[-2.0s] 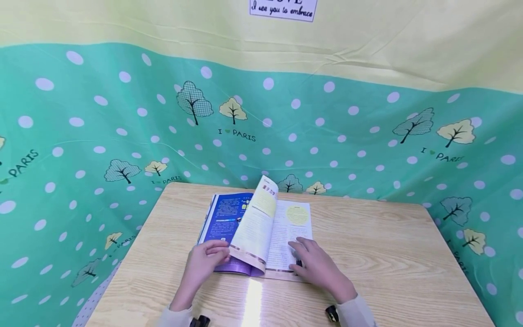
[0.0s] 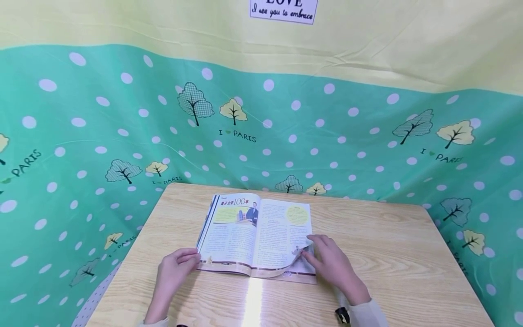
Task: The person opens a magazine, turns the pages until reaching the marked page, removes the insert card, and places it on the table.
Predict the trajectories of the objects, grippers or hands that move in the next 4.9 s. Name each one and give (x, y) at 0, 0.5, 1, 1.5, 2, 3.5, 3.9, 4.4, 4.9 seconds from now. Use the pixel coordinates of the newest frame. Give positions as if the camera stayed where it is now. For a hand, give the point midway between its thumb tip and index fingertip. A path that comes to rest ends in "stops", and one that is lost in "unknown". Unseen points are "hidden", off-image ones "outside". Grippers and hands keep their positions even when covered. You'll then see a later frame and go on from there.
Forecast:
left hand: (193, 256) (207, 252) (220, 247) (227, 246) (241, 247) (236, 252) (223, 253) (205, 255) (193, 258)
right hand: (303, 247) (305, 254) (296, 247) (284, 244) (277, 245) (287, 239) (294, 235) (298, 232) (303, 231)

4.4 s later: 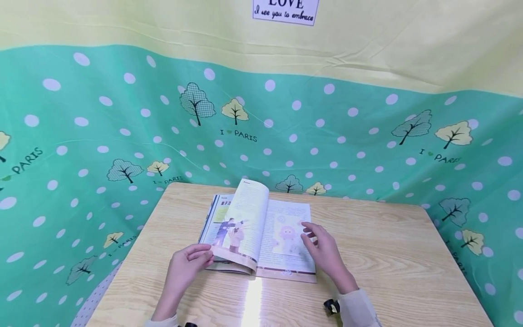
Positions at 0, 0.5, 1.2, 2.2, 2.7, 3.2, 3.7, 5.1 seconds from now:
pink cartoon insert card: (287, 235) (287, 235) (287, 234) (288, 234) (288, 234) (288, 235) (289, 237) (352, 247)
left hand: (206, 253) (194, 257) (187, 259) (210, 253) (225, 251) stops
right hand: (298, 231) (304, 230) (303, 235) (300, 239) (301, 241) (302, 240) (302, 236) (367, 244)

